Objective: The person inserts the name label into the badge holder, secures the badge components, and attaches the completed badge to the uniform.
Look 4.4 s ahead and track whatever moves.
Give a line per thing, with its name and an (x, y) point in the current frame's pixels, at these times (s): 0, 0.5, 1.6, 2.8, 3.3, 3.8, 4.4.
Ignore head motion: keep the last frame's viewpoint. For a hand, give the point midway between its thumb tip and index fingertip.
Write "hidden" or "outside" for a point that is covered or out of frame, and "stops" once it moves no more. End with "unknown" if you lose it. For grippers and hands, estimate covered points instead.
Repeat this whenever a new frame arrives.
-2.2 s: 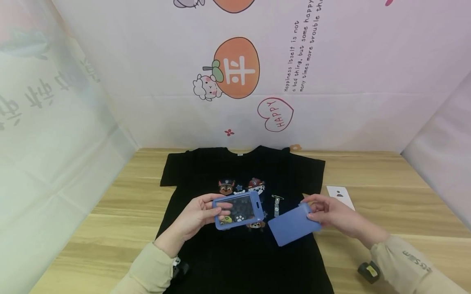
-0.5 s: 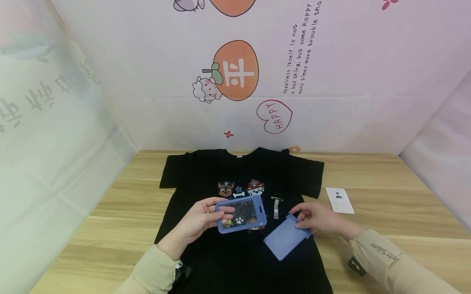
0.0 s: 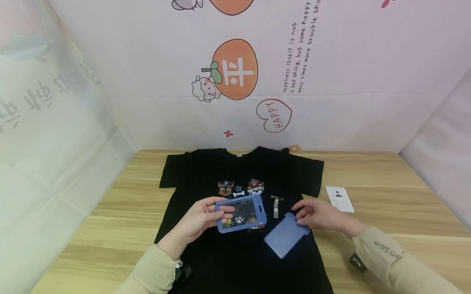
right hand: (299, 217) (304, 212) (329, 191) (336, 190) (336, 192) stops

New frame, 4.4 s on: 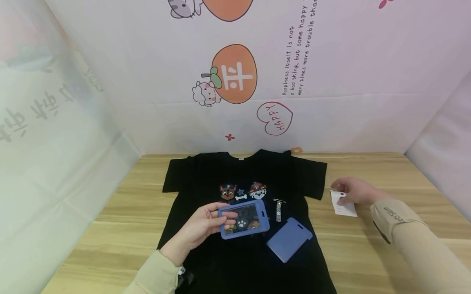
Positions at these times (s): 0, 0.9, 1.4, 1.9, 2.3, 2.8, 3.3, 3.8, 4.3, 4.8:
white ID name card: (344, 203) (343, 209) (341, 208) (333, 206) (320, 201) (311, 203) (301, 210) (288, 216) (291, 204) (283, 199)
right hand: (339, 196) (345, 197) (349, 196) (343, 194) (329, 187) (321, 190) (309, 191) (301, 202) (304, 199) (300, 197)

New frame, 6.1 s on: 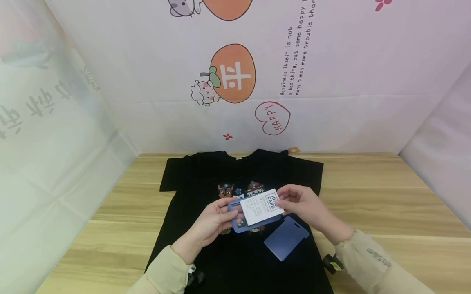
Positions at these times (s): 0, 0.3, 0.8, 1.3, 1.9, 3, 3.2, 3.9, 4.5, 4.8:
blue badge holder frame with clear window: (255, 212) (254, 211) (255, 213) (256, 213) (256, 214) (254, 215) (253, 215) (247, 214) (240, 215) (239, 215)
white ID name card: (262, 207) (260, 208) (256, 212) (254, 213) (253, 215) (250, 215) (249, 215) (244, 214) (237, 215) (236, 215)
left hand: (242, 204) (243, 204) (244, 205) (245, 206) (246, 208) (242, 208) (242, 208) (236, 208) (231, 209) (229, 209)
right hand: (280, 199) (277, 202) (273, 204) (272, 206) (271, 209) (283, 198) (287, 195) (293, 209) (299, 213) (300, 213)

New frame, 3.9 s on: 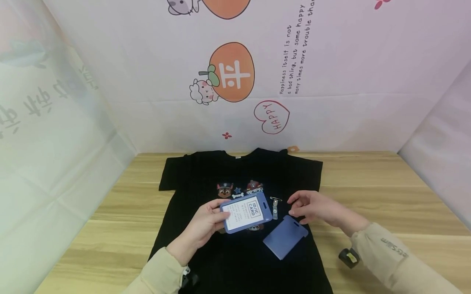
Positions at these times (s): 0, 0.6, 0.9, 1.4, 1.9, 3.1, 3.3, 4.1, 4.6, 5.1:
solid blue badge back cover: (286, 237) (286, 237) (286, 237) (286, 237) (284, 238) (282, 240) (282, 239) (281, 235) (285, 218) (289, 206)
right hand: (293, 207) (298, 212) (300, 212) (300, 214) (296, 218) (293, 219) (292, 217) (293, 217) (299, 201) (307, 193)

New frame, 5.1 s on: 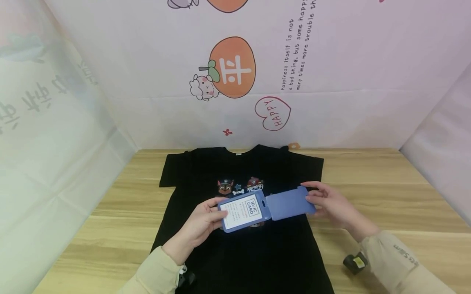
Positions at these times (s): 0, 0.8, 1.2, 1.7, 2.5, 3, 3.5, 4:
solid blue badge back cover: (290, 203) (291, 192) (284, 198) (281, 201) (285, 202) (285, 202) (284, 204) (282, 206)

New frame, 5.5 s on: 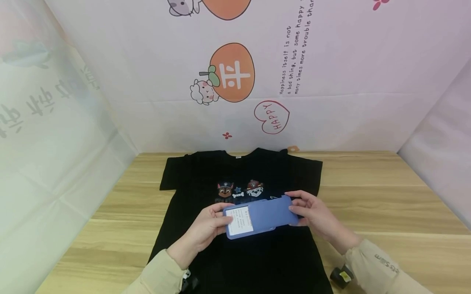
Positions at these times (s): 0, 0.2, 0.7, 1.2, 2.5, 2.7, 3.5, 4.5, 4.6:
solid blue badge back cover: (274, 214) (271, 216) (267, 219) (265, 220) (259, 222) stops
white ID name card: (241, 220) (239, 222) (237, 223) (236, 223) (232, 227) (232, 227) (233, 226) (232, 231) (233, 231)
right hand: (291, 200) (288, 203) (285, 206) (284, 206) (280, 210) (279, 210) stops

